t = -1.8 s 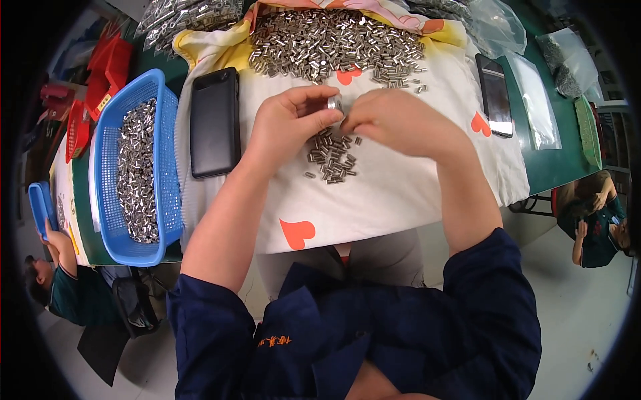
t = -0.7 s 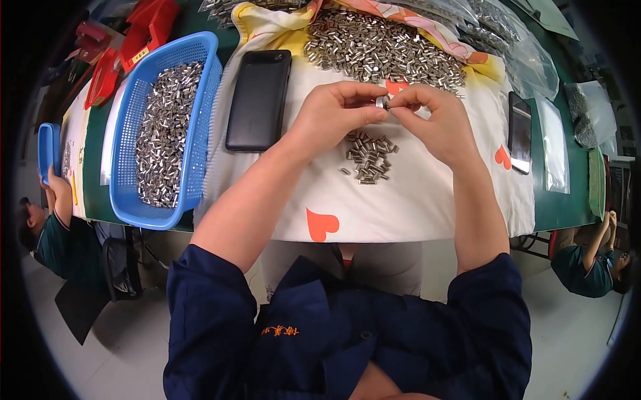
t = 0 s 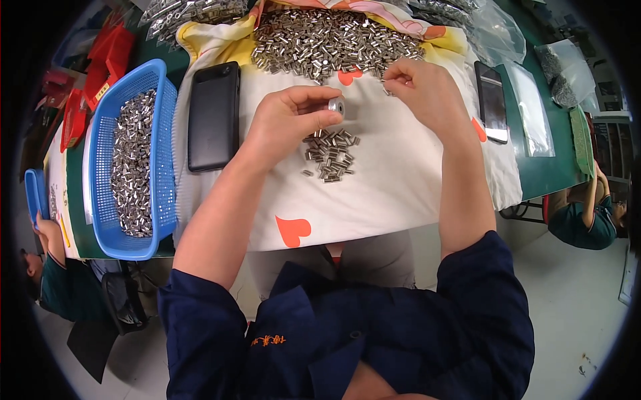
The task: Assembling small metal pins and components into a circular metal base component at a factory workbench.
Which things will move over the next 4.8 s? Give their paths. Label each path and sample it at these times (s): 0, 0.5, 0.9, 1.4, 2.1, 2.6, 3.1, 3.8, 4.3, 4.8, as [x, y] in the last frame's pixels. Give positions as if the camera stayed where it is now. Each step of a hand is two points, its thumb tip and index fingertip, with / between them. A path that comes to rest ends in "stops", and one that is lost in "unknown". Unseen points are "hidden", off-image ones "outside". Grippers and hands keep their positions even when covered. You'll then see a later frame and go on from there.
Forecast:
small metal pin: [386, 90] [379, 93] [335, 100] [341, 105] hidden hidden hidden hidden hidden hidden
small metal pin: hidden hidden hidden hidden hidden hidden hidden [347, 87] [336, 99] hidden
right hand: [385, 87]/[385, 81] [388, 91]/[389, 91] [354, 100]/[350, 97] [352, 105]/[350, 96] [366, 79]/[363, 75] [350, 100]/[345, 93] [354, 101]/[352, 95] [358, 89]/[354, 85] [350, 102]/[347, 96] [347, 72]/[352, 71]

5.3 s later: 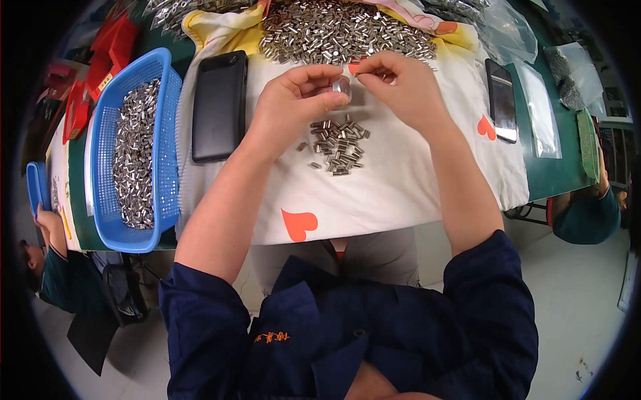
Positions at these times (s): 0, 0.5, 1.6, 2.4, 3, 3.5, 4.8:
round metal ring base: [342, 87] [337, 88] [341, 88] [348, 99] [340, 85] [340, 90] [345, 94]
small metal pin: [356, 76] [343, 91] hidden hidden hidden hidden hidden
small metal pin: hidden hidden hidden hidden [357, 74] [344, 93] hidden
left hand: [340, 95]/[338, 73] [339, 98]/[337, 79] [340, 93]/[339, 73] [347, 110]/[348, 89] [340, 94]/[340, 76] [340, 99]/[340, 81] [344, 107]/[348, 89]
right hand: [365, 78]/[365, 74] [358, 93]/[358, 90] [363, 83]/[356, 80] [364, 86]/[361, 78] [367, 79]/[361, 73] [360, 97]/[358, 88] [390, 76]/[389, 73]

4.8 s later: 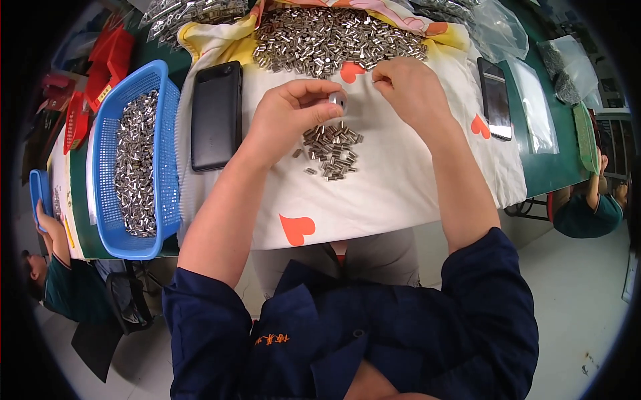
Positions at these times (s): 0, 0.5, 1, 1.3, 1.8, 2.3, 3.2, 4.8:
round metal ring base: [338, 100] [334, 94] [332, 92] [332, 96] [340, 109] [334, 96] [344, 113] [379, 136]
small metal pin: hidden [369, 81] [337, 96] [337, 99] hidden hidden hidden hidden
small metal pin: hidden hidden hidden hidden hidden hidden [361, 75] [395, 138]
left hand: [337, 112]/[340, 94] [331, 102]/[333, 83] [331, 102]/[331, 83] [331, 104]/[330, 86] [337, 116]/[338, 97] [331, 103]/[332, 86] [339, 119]/[342, 98] [374, 148]/[378, 126]
right hand: [382, 80]/[381, 77] [380, 79]/[377, 77] [348, 99]/[346, 94] [347, 99]/[347, 98] [373, 93]/[374, 89] [374, 90]/[370, 87] [364, 84]/[362, 77] [406, 152]/[397, 139]

